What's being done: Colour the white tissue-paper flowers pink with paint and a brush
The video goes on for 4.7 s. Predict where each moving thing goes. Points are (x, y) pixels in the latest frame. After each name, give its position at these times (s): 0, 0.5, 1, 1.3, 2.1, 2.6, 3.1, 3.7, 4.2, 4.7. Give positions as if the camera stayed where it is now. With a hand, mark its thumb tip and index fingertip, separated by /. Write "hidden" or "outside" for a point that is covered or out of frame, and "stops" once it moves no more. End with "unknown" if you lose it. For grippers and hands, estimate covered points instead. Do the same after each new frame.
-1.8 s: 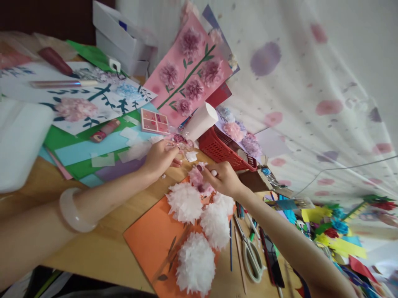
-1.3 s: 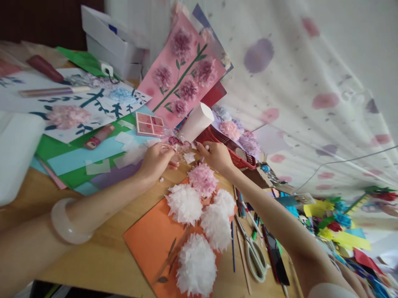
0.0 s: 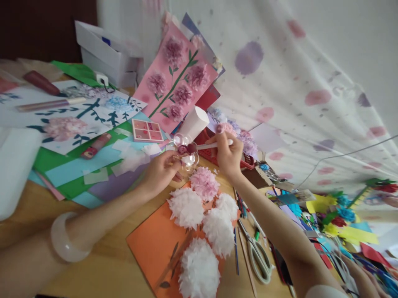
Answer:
white-handled makeup brush: (206, 147) (206, 160) (203, 167) (204, 168) (215, 172) (229, 171) (242, 185) (238, 202) (253, 221) (275, 225)
clear flower-shaped paint palette: (183, 153) (177, 150) (178, 152) (179, 152) (181, 154) (194, 167) (202, 193) (185, 179) (194, 174) (231, 198)
orange card with tissue-paper flowers: (185, 236) (185, 236) (185, 236) (185, 236) (185, 236) (185, 236) (185, 236) (185, 228) (183, 229) (187, 232)
left hand: (182, 162)/(182, 158) (175, 158)/(176, 155) (177, 159)/(177, 157) (177, 161)/(177, 157) (179, 163)/(177, 159) (193, 174)/(187, 169) (194, 194)/(199, 189) (172, 184)/(181, 182) (189, 179)/(187, 176) (228, 215)/(224, 205)
right hand: (220, 125)/(209, 145) (198, 148)/(205, 162) (196, 150)/(203, 164) (201, 151)/(206, 165) (217, 151)/(214, 170) (235, 159)/(231, 174) (248, 167)/(242, 183) (249, 181)/(238, 199) (266, 195)/(251, 215) (292, 225)/(264, 230)

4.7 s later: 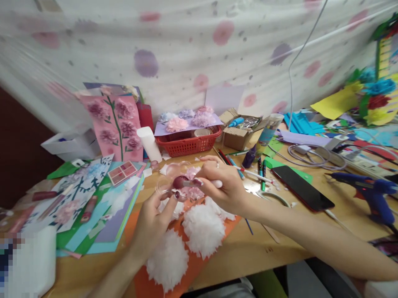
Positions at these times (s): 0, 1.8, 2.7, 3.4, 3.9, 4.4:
white-handled makeup brush: (195, 183) (219, 169) (208, 158) (213, 176) (217, 183) (196, 204)
clear flower-shaped paint palette: (180, 180) (153, 193) (152, 192) (153, 193) (154, 192) (151, 185)
left hand: (181, 196)/(179, 190) (147, 202)/(152, 197) (148, 200)/(151, 196) (149, 201)/(151, 197) (151, 200)/(151, 198) (150, 192)/(150, 193)
right hand: (194, 176)/(201, 190) (213, 161)/(215, 174) (203, 145)/(207, 159) (200, 158)/(209, 174) (204, 182)/(213, 193) (193, 205)/(203, 210)

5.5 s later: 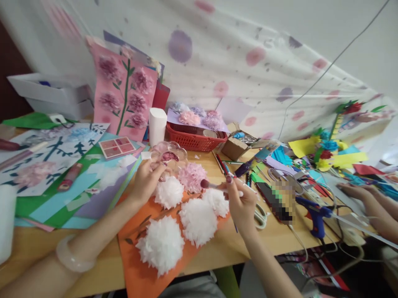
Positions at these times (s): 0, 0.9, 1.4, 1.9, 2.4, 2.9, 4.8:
white-handled makeup brush: (218, 188) (206, 193) (206, 193) (222, 177) (190, 175) (216, 157) (214, 164)
clear flower-shaped paint palette: (169, 158) (160, 164) (161, 164) (166, 161) (175, 168) (164, 165) hidden
left hand: (168, 165)/(168, 163) (159, 168)/(160, 169) (159, 168)/(160, 171) (164, 171)/(164, 168) (171, 178)/(171, 171) (162, 173)/(163, 175) unknown
right hand: (227, 179)/(219, 193) (210, 189)/(210, 203) (209, 190)/(205, 200) (234, 174)/(223, 180) (192, 173)/(187, 181) (219, 145)/(218, 157) (212, 151)/(212, 160)

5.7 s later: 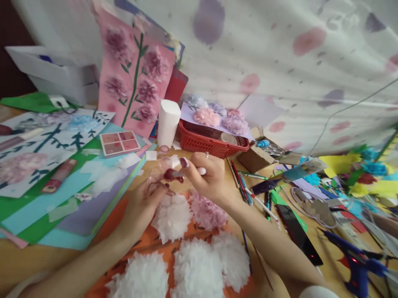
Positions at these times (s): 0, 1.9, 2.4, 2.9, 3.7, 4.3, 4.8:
white-handled makeup brush: (183, 173) (209, 176) (212, 218) (226, 218) (247, 217) (238, 221) outside
clear flower-shaped paint palette: (170, 174) (162, 177) (165, 178) (169, 180) (177, 190) hidden hidden
left hand: (171, 182)/(172, 180) (161, 180)/(164, 182) unknown
right hand: (189, 156)/(195, 179) (196, 166)/(207, 181) (206, 210)/(220, 228) unknown

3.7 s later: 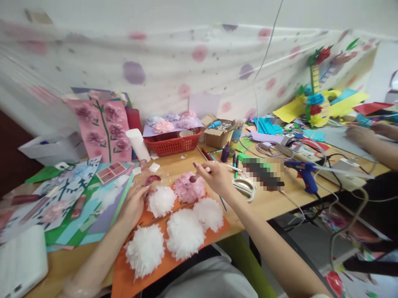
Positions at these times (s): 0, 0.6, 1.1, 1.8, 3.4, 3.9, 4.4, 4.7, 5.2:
white-handled makeup brush: (200, 174) (196, 179) (209, 232) (191, 208) (208, 206) (202, 210) (202, 202) (160, 219) (142, 227)
clear flower-shaped paint palette: (152, 180) hidden hidden (164, 209) (180, 197) (174, 201) (171, 203) (173, 141) (172, 101)
right hand: (195, 164)/(201, 179) (194, 163)/(201, 176) (228, 223)/(222, 227) (183, 216)/(196, 212) (194, 212)/(209, 204) (189, 216)/(202, 208) (198, 207)/(207, 207) (161, 222)/(159, 221) (128, 228)/(130, 242)

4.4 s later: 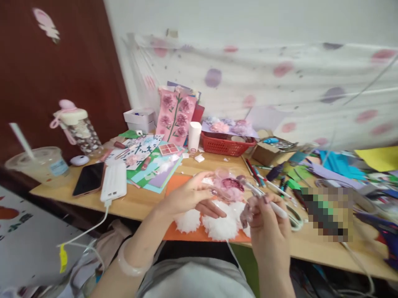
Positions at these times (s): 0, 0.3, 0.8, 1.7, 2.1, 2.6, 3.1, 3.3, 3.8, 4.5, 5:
white-handled makeup brush: (262, 196) (222, 193) (205, 192) (185, 200) (248, 181) (261, 170) (244, 167) (244, 169) (243, 178) (242, 179) (240, 178)
clear flower-shaped paint palette: (230, 186) (260, 137) (270, 106) (288, 119) (246, 133) (226, 165) (229, 166) (230, 166) (212, 163) stops
left hand: (217, 194)/(217, 174) (241, 157)/(239, 133) (246, 130)/(245, 107) (266, 145)/(258, 121) (227, 148)/(230, 130) (216, 166)/(218, 156) (221, 169)/(223, 160) (220, 170)/(223, 158) (206, 166)/(205, 160) stops
right hand: (260, 198)/(264, 204) (227, 194)/(217, 195) (199, 186)/(193, 198) (207, 188)/(204, 208) (277, 177)/(246, 190) (277, 158)/(254, 172) (255, 159)/(247, 178) (252, 161)/(247, 181) (244, 166)/(242, 182) (241, 165)/(240, 182) (239, 166)/(241, 183)

